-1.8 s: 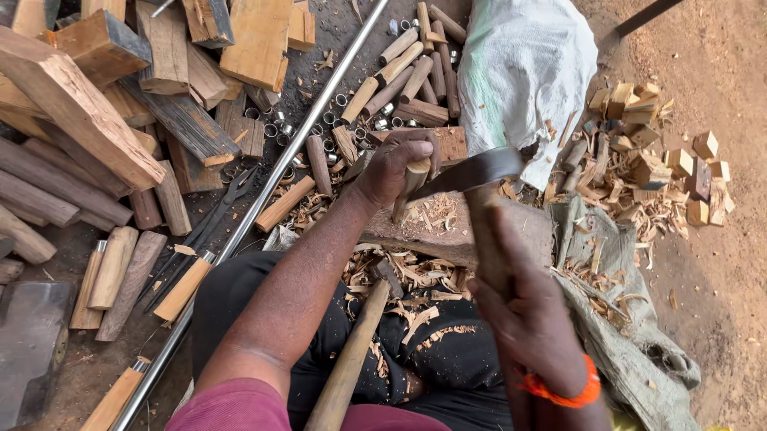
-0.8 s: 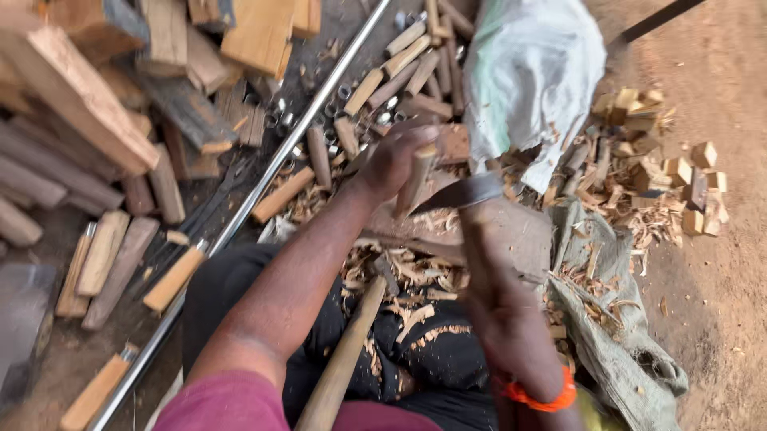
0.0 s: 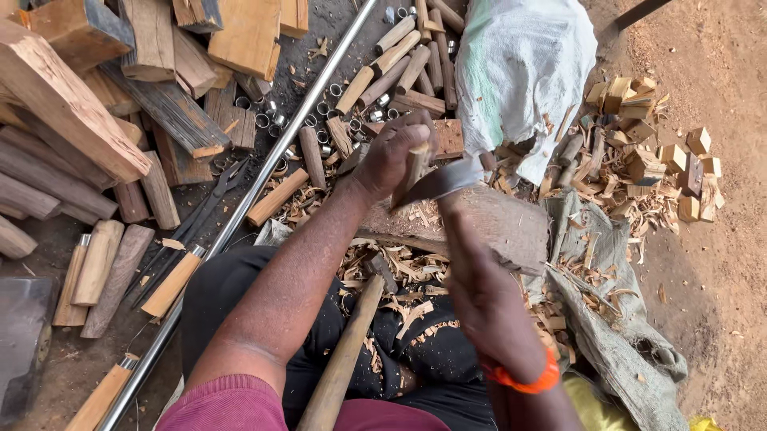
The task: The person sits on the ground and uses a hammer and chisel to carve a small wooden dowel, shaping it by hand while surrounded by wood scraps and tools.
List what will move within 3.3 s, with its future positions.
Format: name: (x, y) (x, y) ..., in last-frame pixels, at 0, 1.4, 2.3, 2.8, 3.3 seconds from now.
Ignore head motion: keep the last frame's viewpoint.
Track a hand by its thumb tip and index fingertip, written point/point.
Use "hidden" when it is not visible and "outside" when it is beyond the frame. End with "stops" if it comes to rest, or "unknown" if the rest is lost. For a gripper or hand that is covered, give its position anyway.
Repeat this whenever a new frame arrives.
hand adze with curved steel head and wooden handle: (460, 227) (445, 238) (470, 237) (519, 262) (532, 258)
short tan wooden dowel: (410, 174) (398, 172) (396, 166) (428, 186) (402, 222)
left hand: (420, 130)/(426, 144) (417, 120)/(410, 137) (404, 102)/(420, 126) (464, 162)/(421, 141) (398, 243)/(374, 214)
right hand: (475, 286)/(506, 212) (444, 287)/(458, 220) (453, 290)/(478, 223) (490, 299)/(533, 247) (504, 293)/(548, 240)

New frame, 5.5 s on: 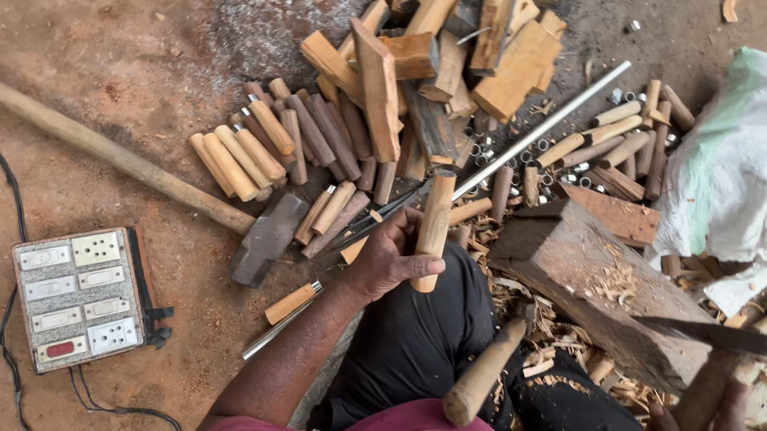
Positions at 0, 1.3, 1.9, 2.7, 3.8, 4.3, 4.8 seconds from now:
hand adze with curved steel head and wooden handle: hidden (662, 354) outside (736, 361) (631, 347) (632, 338) (664, 330)
short tan wooden dowel: (433, 231) (596, 257) (585, 260) (584, 257) (649, 210) (604, 249) (588, 255)
left hand: (439, 262)/(434, 229) (631, 220)/(621, 246) (618, 239)/(615, 250) (618, 224)/(610, 246) (627, 237)/(635, 210) (613, 231)/(627, 228) (615, 223)/(607, 244)

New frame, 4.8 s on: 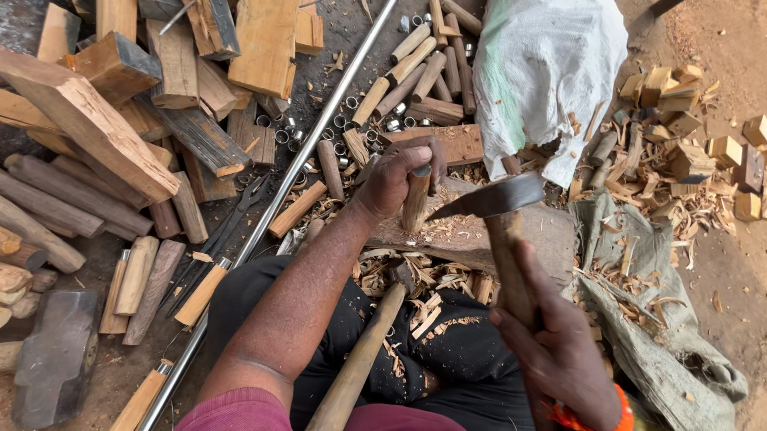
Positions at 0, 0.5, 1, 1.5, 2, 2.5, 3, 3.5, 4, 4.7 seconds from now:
hand adze with curved steel head and wooden handle: (508, 245) (496, 244) (502, 243) (551, 254) (529, 247) (521, 253) (526, 252) (495, 248) (495, 245) (465, 247)
left hand: (423, 153)/(430, 176) (423, 151)/(424, 176) (425, 150)/(425, 176) (426, 154)/(425, 181) (428, 150)/(426, 177) (431, 162)/(425, 182) (429, 161)/(423, 174) (421, 158)/(419, 174) (427, 155)/(419, 162) (429, 143)/(415, 158)
right hand: (493, 315)/(520, 244) (479, 318)/(503, 243) (482, 316)/(515, 244) (509, 314)/(560, 237) (493, 319)/(534, 243) (490, 314)/(529, 239) (498, 313)/(537, 242) (476, 309)/(503, 236) (474, 307)/(505, 239) (455, 307)/(471, 238)

